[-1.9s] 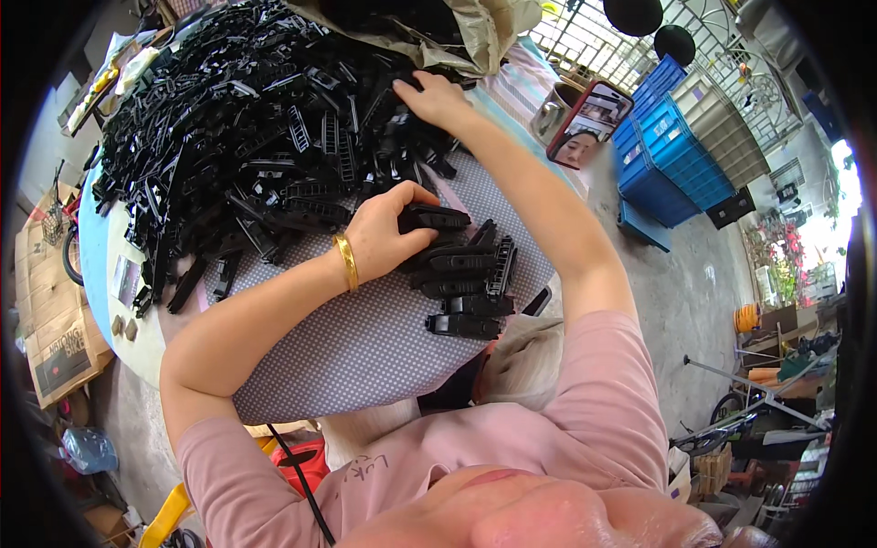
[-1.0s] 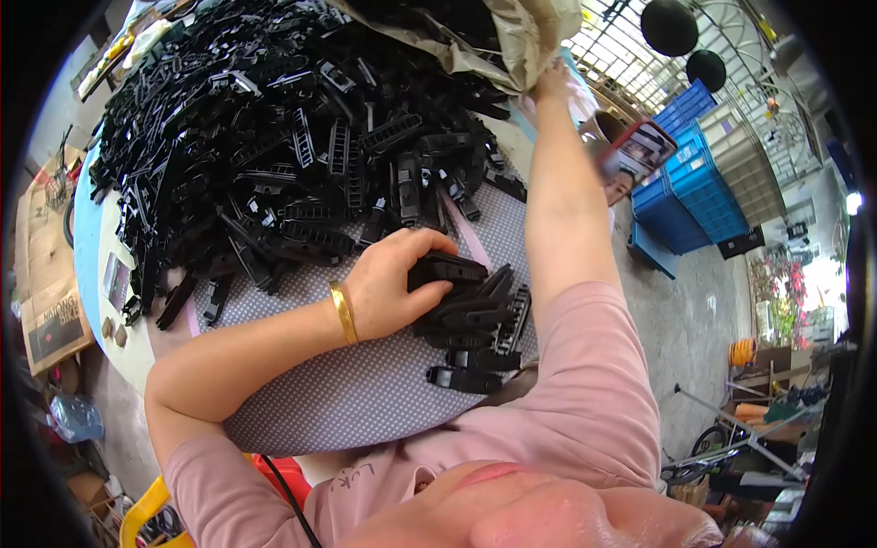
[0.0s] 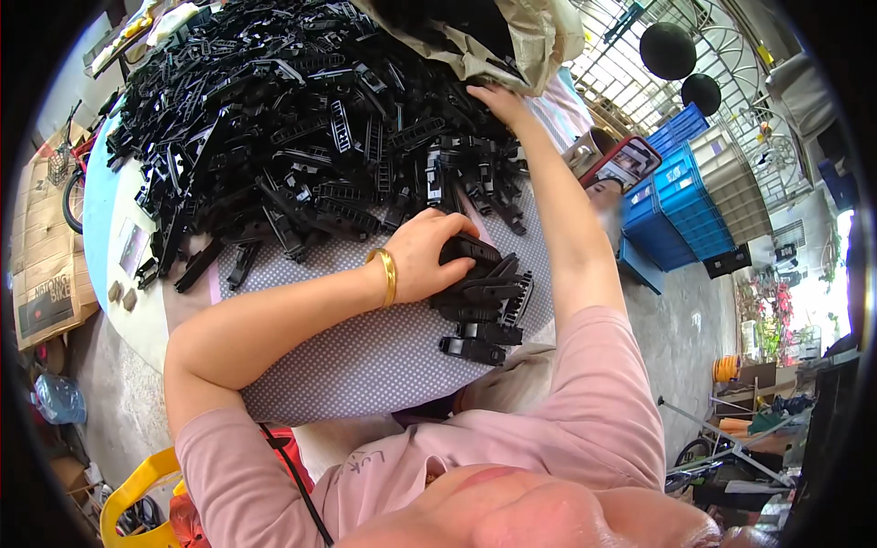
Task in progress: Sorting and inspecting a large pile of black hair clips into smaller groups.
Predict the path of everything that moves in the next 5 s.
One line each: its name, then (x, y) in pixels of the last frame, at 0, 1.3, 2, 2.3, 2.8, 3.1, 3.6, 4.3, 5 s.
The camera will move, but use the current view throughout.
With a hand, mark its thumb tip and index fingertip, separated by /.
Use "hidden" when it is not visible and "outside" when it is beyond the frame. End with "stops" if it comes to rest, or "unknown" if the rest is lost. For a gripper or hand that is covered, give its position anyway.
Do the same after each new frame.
bunch of black plastic clips: (484, 308) (484, 308) (484, 308) (484, 308) (485, 342) (496, 353) hidden hidden hidden
black plastic clip: (470, 251) (465, 263) (462, 253) (454, 254) (468, 302) hidden hidden hidden hidden
beige sack: (486, 38) (471, 30) (529, 111) stops
small black clip piece: hidden hidden hidden hidden hidden hidden hidden (520, 154) (467, 242)
left hand: (462, 265)/(467, 236) (462, 275)/(468, 244) (455, 272)/(459, 241) (450, 267)/(456, 238) (464, 335)/(471, 276) (470, 371)/(491, 302) (466, 280)/(498, 262) (432, 209)/(439, 195) (444, 238)/(440, 213)
right hand: (463, 90)/(468, 78) (471, 51)/(499, 40) (457, 99)/(468, 74) (517, 205)/(512, 178) (492, 354)/(496, 298) (532, 337)/(518, 323) (545, 272)/(539, 263) (514, 160)/(515, 146) (462, 268)/(460, 240)

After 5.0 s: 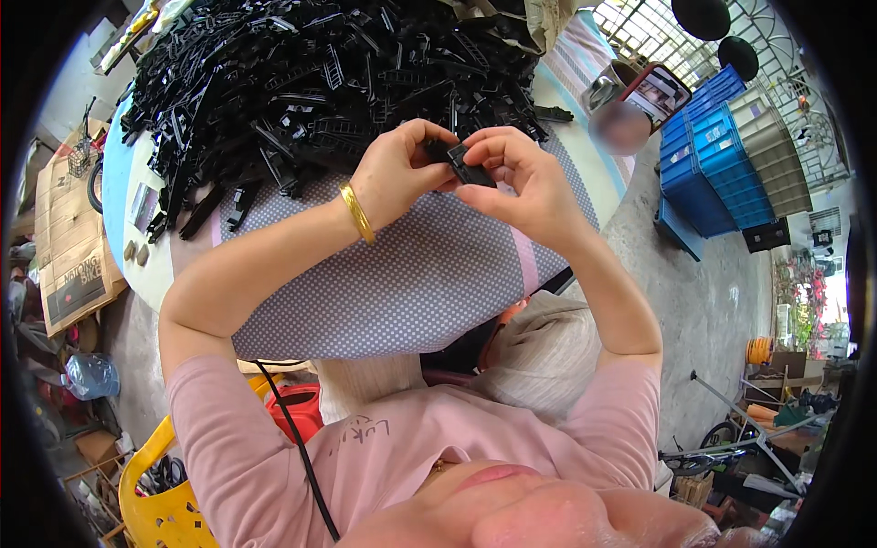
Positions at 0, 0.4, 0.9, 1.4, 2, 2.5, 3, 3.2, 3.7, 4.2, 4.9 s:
black plastic clip: (452, 158) (458, 157) (479, 170) (485, 203) (483, 231) stops
black plastic clip: hidden hidden hidden hidden hidden (434, 139) (440, 149) (453, 141) (467, 145) (487, 171) (460, 235)
small black clip piece: hidden hidden hidden hidden hidden (543, 69) (500, 150) (488, 149) hidden hidden hidden
left hand: (451, 166)/(448, 142) (451, 167)/(449, 137) (462, 180)/(476, 135) (472, 213)/(477, 182) (450, 164)/(437, 133) (423, 161)/(438, 121) (451, 160)/(457, 101) (445, 160)/(464, 109) (453, 163)/(465, 104) (455, 183)/(478, 140) (466, 223)/(461, 206)
right hand: (469, 195)/(466, 165) (476, 176)/(468, 144) (483, 207)/(487, 153) (501, 228)/(504, 197) (543, 70)/(524, 52) (551, 88)/(545, 62) (497, 155)/(489, 127) (485, 159)/(478, 136) (476, 162)/(475, 134) (483, 203)/(492, 154) (539, 149)/(543, 131)

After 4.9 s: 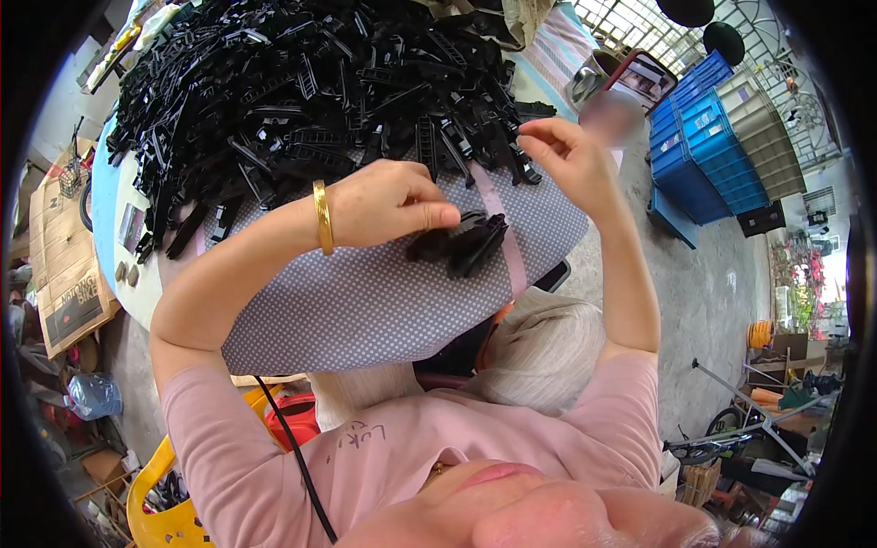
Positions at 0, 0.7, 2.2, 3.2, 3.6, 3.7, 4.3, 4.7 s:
black plastic clip: hidden (429, 148) (455, 174) (439, 225) stops
black plastic clip: hidden hidden hidden (444, 154) (438, 143) (432, 140) (430, 138) (431, 145)
small black clip piece: hidden hidden hidden hidden hidden hidden (512, 39) (456, 150)
left hand: (449, 226)/(444, 209) (417, 169)/(430, 135) (433, 187)/(447, 151) (422, 178)/(453, 157) (437, 164)/(440, 135) (436, 159)/(436, 131) (434, 155)/(444, 125) (441, 168)/(446, 131)
right hand: (522, 146)/(526, 127) (489, 45)/(494, 32) (469, 206)/(470, 151) (505, 155)/(506, 139) (515, 50)/(523, 51) (499, 49)/(508, 47) (502, 50)/(496, 26) (469, 131)/(455, 133)

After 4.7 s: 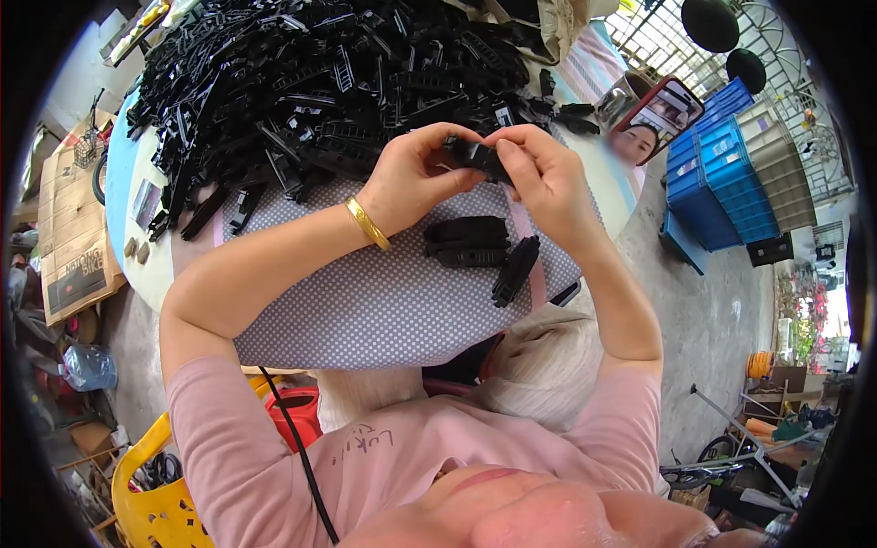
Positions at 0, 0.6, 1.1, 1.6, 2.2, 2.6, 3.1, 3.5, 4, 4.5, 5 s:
black plastic clip: (466, 153) (461, 151) (490, 169) (488, 198) (475, 242) stops
black plastic clip: hidden hidden hidden (579, 119) (495, 157) (481, 164) (476, 165) (454, 143) (482, 172) (491, 184) (499, 188)
small black clip piece: hidden hidden hidden hidden hidden hidden (541, 53) (497, 162) (496, 176) hidden hidden
left hand: (471, 177)/(478, 140) (473, 171)/(472, 132) (477, 181)/(487, 147) (480, 208)/(483, 181) (479, 177)/(485, 142) (473, 169)/(483, 145) (477, 186)/(486, 161) (461, 156)/(471, 136) (458, 147)/(484, 161) (478, 203)/(481, 160) (478, 206)/(490, 171)
right hand: (504, 143)/(488, 143) (483, 150)/(479, 143) (485, 203)/(494, 152) (573, 136)/(575, 114) (511, 159)/(506, 132) (527, 65)/(526, 53) (541, 66)/(552, 62) (506, 179)/(503, 142) (509, 191)/(499, 157) (503, 195)/(500, 146) (513, 211)/(514, 170)

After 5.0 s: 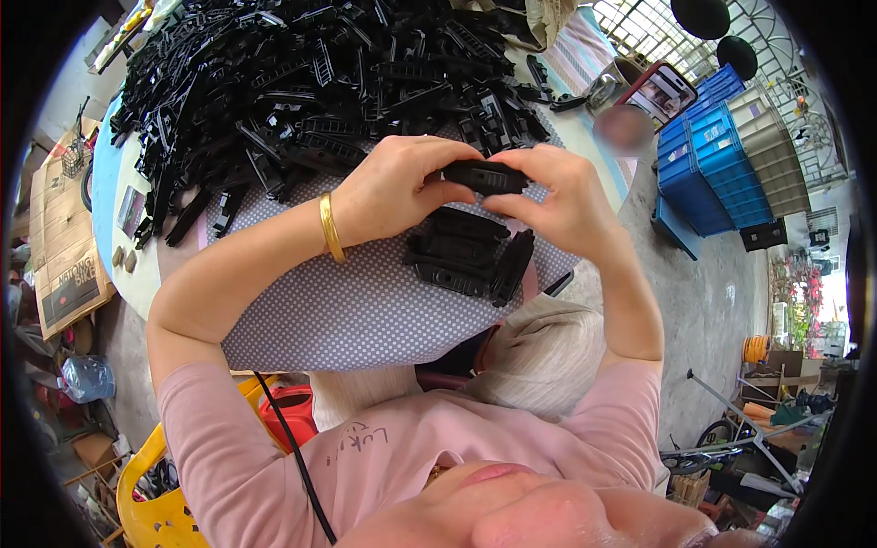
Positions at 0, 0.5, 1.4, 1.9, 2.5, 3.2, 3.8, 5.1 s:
black plastic clip: (484, 177) (474, 217) (468, 257) stops
black plastic clip: hidden (491, 192) (447, 144) (447, 138) (457, 165) (475, 168) (474, 206) (464, 230)
small black clip piece: hidden hidden hidden (545, 72) (474, 161) hidden hidden hidden
left hand: (463, 196)/(475, 159) (460, 234)/(462, 206) (447, 147)/(456, 129) (447, 138)/(460, 118) (451, 135)/(455, 161) (455, 188)/(471, 144) (462, 214)/(485, 190) (444, 118)/(458, 132)
right hand: (500, 199)/(500, 157) (523, 212)/(503, 178) (522, 38)/(530, 35) (531, 86)/(520, 73) (483, 184)/(473, 157) (485, 194)/(490, 144) (566, 118)/(558, 98) (492, 24)/(494, 2)

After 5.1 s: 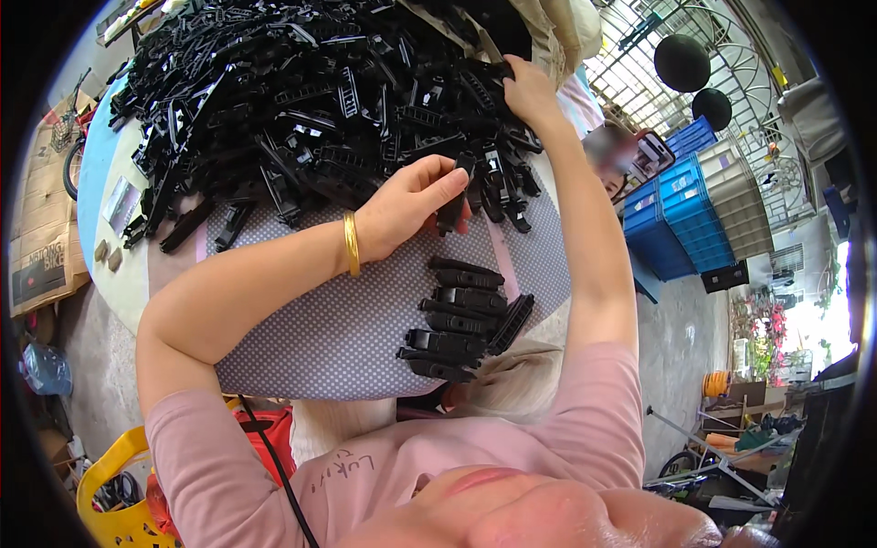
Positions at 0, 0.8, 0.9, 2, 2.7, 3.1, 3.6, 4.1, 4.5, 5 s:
black plastic clip: (455, 192) (460, 185) (460, 186) (461, 188) (475, 205) (469, 221) (481, 267) (475, 259) stops
black plastic clip: hidden hidden hidden hidden hidden hidden hidden (439, 158) (461, 177) (472, 191)
small black clip piece: (504, 70) (506, 131) (501, 138) (480, 194) hidden hidden hidden hidden hidden hidden
small black clip piece: hidden hidden hidden hidden hidden hidden (512, 133) (493, 155) (480, 188) hidden
left hand: (459, 171)/(466, 185) (455, 188)/(468, 164) (455, 190)/(469, 166) (451, 204)/(453, 173) (450, 222)/(471, 177) (448, 233)/(468, 198) (465, 267)/(474, 247) (431, 175)/(444, 141) (448, 194)/(455, 155) (454, 198)/(457, 161)
right hand: (499, 80)/(504, 59) (495, 141)/(505, 119) (496, 145)/(505, 123) (466, 203)/(469, 180) (479, 226)/(493, 173) (478, 243)/(487, 212) (511, 142)/(525, 129) (503, 175)/(498, 147) (471, 207)/(476, 167) (472, 212)/(480, 170)

